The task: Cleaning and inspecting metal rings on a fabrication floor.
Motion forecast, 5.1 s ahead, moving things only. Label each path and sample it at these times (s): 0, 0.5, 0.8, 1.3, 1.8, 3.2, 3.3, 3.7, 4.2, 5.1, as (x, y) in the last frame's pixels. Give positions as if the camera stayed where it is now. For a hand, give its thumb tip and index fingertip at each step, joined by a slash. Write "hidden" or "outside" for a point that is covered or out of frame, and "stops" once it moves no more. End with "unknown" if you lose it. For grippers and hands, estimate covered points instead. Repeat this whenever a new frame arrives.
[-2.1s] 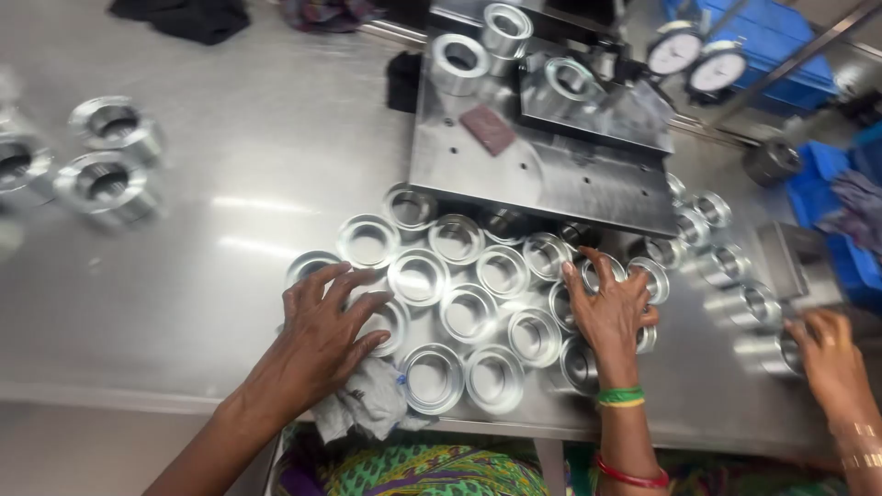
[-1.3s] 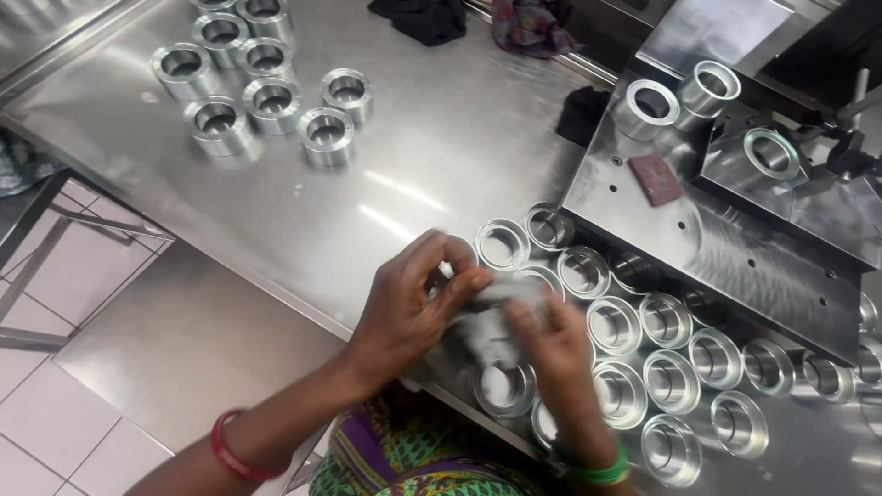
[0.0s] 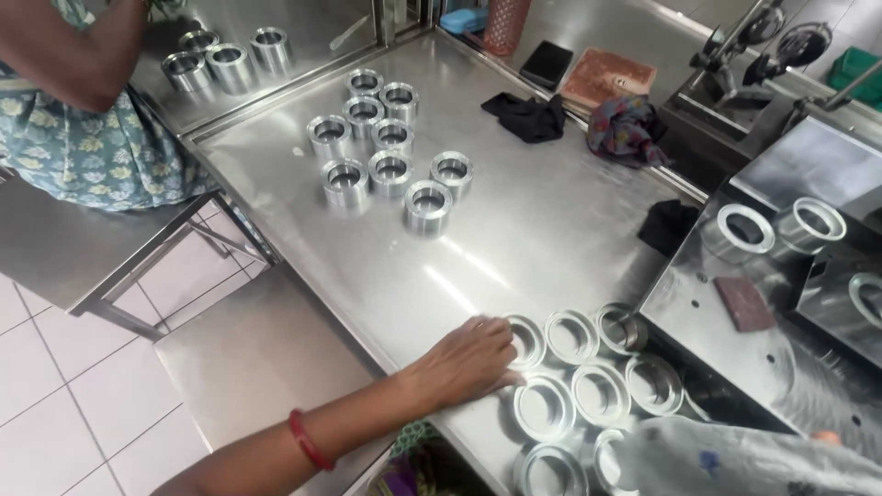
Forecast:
grey wiping cloth: outside (677, 452) (606, 447) (648, 453) outside outside outside outside outside (631, 446)
shiny metal ring: (518, 342) (509, 358) (561, 397) (565, 435) (617, 475) (546, 369) (543, 363) (484, 268) (487, 241) (487, 241)
shiny metal ring: (543, 408) (543, 408) (543, 408) (543, 408) (543, 408) (543, 408) (543, 408) (543, 408) (523, 401) (615, 442)
left hand: (521, 386)/(500, 360) (512, 318)/(516, 341) (539, 344)/(546, 374) (549, 377)/(562, 409) (612, 400)/(629, 423) (544, 344)/(590, 350) (563, 369)/(577, 339) (500, 322)/(502, 283) (512, 454)/(504, 442) (598, 403)/(601, 428)

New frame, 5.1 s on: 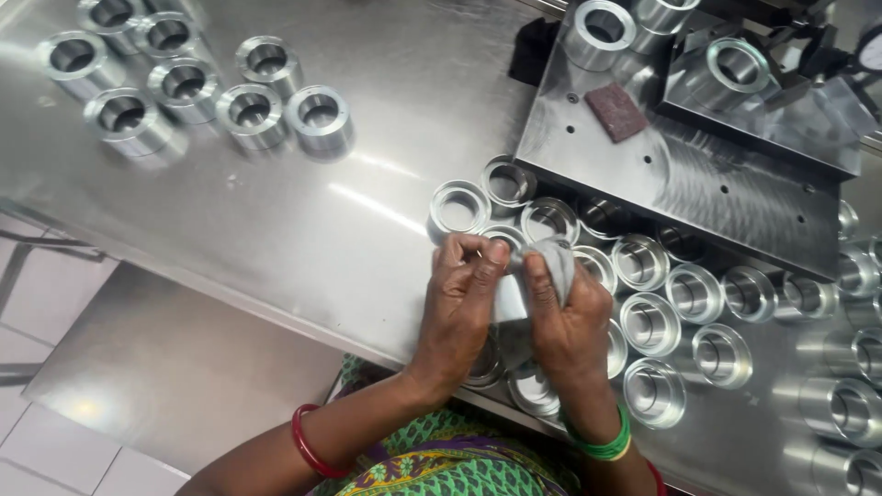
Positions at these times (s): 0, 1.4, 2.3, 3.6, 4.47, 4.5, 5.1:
grey wiping cloth: (547, 276) (698, 338) (505, 319) (499, 370) (668, 324) (669, 325) (531, 321)
shiny metal ring: (507, 296) (347, 213) (299, 163) stops
shiny metal ring: (459, 209) (459, 209) (479, 269) (501, 290) (359, 172) stops
shiny metal ring: (502, 241) (502, 241) (502, 241) (502, 241) (502, 241) (502, 241) (513, 286)
left hand: (498, 253)/(511, 274) (399, 236)/(391, 198) (447, 229)/(465, 252) (458, 233)/(515, 249) (450, 246)/(468, 202) (465, 266)/(490, 221) (460, 233)/(470, 262)
right hand: (526, 267)/(527, 258) (714, 411)/(706, 390) (482, 340)/(499, 334) (579, 264)/(517, 263) (707, 320)/(697, 326) (712, 318)/(698, 321) (523, 343)/(527, 324)

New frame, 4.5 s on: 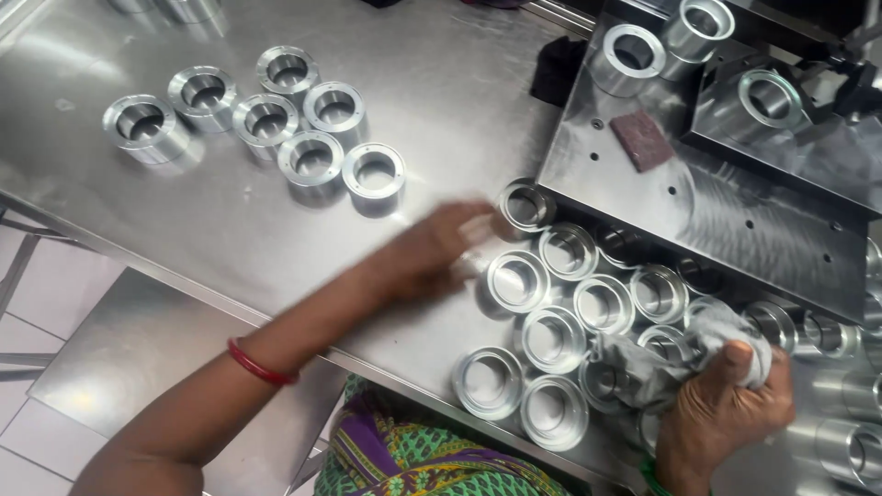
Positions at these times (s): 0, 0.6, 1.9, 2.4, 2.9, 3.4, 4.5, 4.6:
grey wiping cloth: (686, 349) (543, 337) (519, 366) (638, 355) (534, 318) (614, 351) (526, 331) (507, 346)
shiny metal ring: (515, 282) (545, 314) (477, 303) (474, 315) (532, 322) (423, 233) hidden hidden
shiny metal ring: (525, 205) (525, 205) (525, 205) (525, 205) (525, 205) (525, 205) (492, 284) (493, 286)
left hand: (478, 277)/(505, 233) (474, 242)/(483, 273) (474, 234)/(518, 259) (450, 218)/(537, 255) (502, 273)/(527, 283) (460, 265)/(453, 233) (471, 241)/(480, 264) (465, 242)/(476, 266)
right hand: (733, 346)/(716, 346) (534, 359)/(539, 340) (594, 277)/(528, 278) (676, 397)/(676, 366) (505, 306)/(530, 298) (600, 309)/(607, 313) (512, 343)/(529, 319) (481, 358)/(496, 334)

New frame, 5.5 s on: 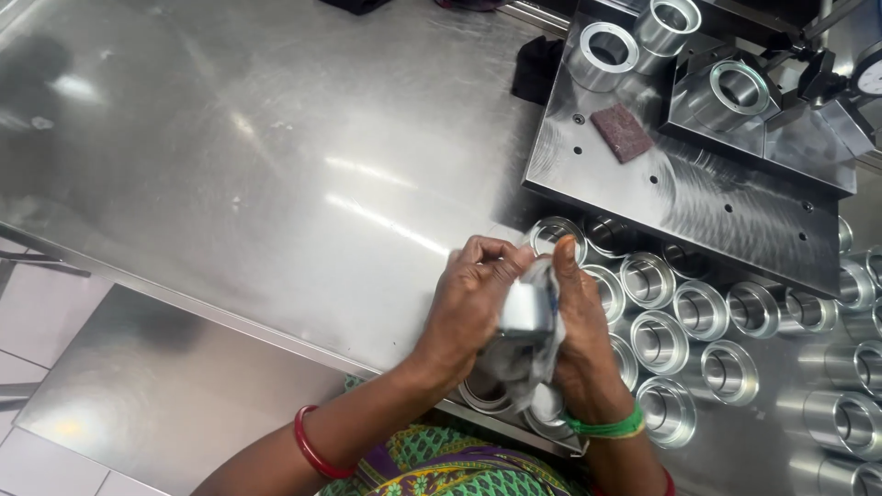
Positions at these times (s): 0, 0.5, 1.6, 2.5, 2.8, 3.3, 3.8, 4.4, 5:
grey wiping cloth: (531, 351) (544, 370) (535, 306) (667, 356) (553, 317) (506, 309) (513, 379) (517, 384) (634, 334)
shiny metal ring: (521, 309) (555, 287) (521, 308) (216, 43) stops
shiny metal ring: (485, 387) (485, 387) (485, 387) (517, 353) (476, 309) (493, 319) (516, 328) (528, 315) (512, 316)
left hand: (534, 259)/(530, 297) (488, 245)/(517, 255) (493, 236)/(550, 248) (498, 399)/(488, 366) (468, 260)/(478, 290) (455, 262)/(479, 290) (462, 246)/(510, 272) (479, 242)/(530, 269) (492, 260)/(537, 278)
right hand: (559, 251)/(508, 281) (596, 272)/(549, 272) (520, 297)/(545, 281) (701, 312)/(701, 315) (537, 323)/(544, 300) (491, 321)/(505, 303) (564, 261)/(528, 300) (596, 279)/(543, 283) (697, 353)/(675, 341)

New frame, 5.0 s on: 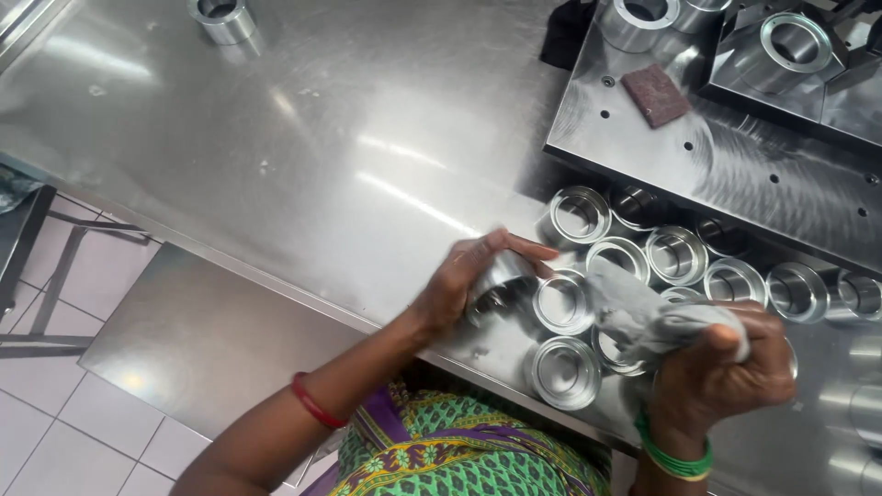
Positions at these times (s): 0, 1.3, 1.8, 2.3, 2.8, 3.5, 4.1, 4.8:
grey wiping cloth: (650, 317) (538, 323) (590, 277) (560, 328) (574, 311) (620, 318) (530, 292) (538, 405)
shiny metal ring: (499, 289) (346, 136) (346, 136) (346, 136) (346, 136) (356, 154) (516, 312) (572, 323)
shiny metal ring: (564, 302) (497, 278) (506, 277) (537, 313) (514, 273) (444, 232) stops
left hand: (496, 238)/(548, 258) (476, 236)/(487, 261) (478, 237)/(490, 263) (526, 245)/(543, 258) (532, 260)/(527, 244) (379, 184)/(364, 174) (546, 351)/(540, 326) (565, 359)/(562, 332)
right hand: (717, 337)/(697, 325) (521, 334)/(537, 309) (570, 268)/(579, 249) (552, 264)/(541, 285) (565, 291)/(577, 288) (649, 281)/(650, 294) (516, 316)/(533, 289) (544, 301)/(531, 295)

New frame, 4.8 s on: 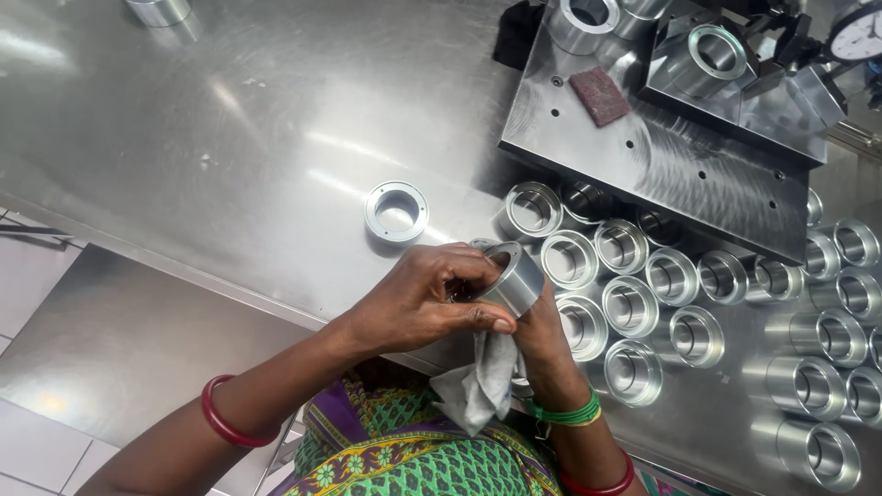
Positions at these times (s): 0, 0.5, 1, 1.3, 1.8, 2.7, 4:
grey wiping cloth: (482, 379) (480, 380) (525, 315) (620, 330) (707, 378) (536, 289) (496, 363)
shiny metal ring: (510, 280) (495, 271) (415, 209) (299, 183) (293, 153) (149, 44) (149, 44)
shiny metal ring: (395, 214) (395, 214) (395, 214) (395, 214) (362, 166) (210, 7) (210, 7)
shiny metal ring: (532, 209) (532, 209) (532, 209) (532, 209) (532, 209) (483, 265) (514, 291)
left hand: (507, 330)/(505, 306) (510, 304)/(470, 303) (438, 264)/(432, 248) (324, 215)/(318, 198) (350, 200)/(341, 168) (483, 225)/(484, 253) (489, 214)/(530, 248)
right hand: (489, 279)/(477, 275) (487, 281)/(474, 296) (527, 260)/(533, 243) (636, 281)/(643, 267) (739, 328)/(751, 324) (529, 305)/(533, 273) (597, 256)/(524, 270)

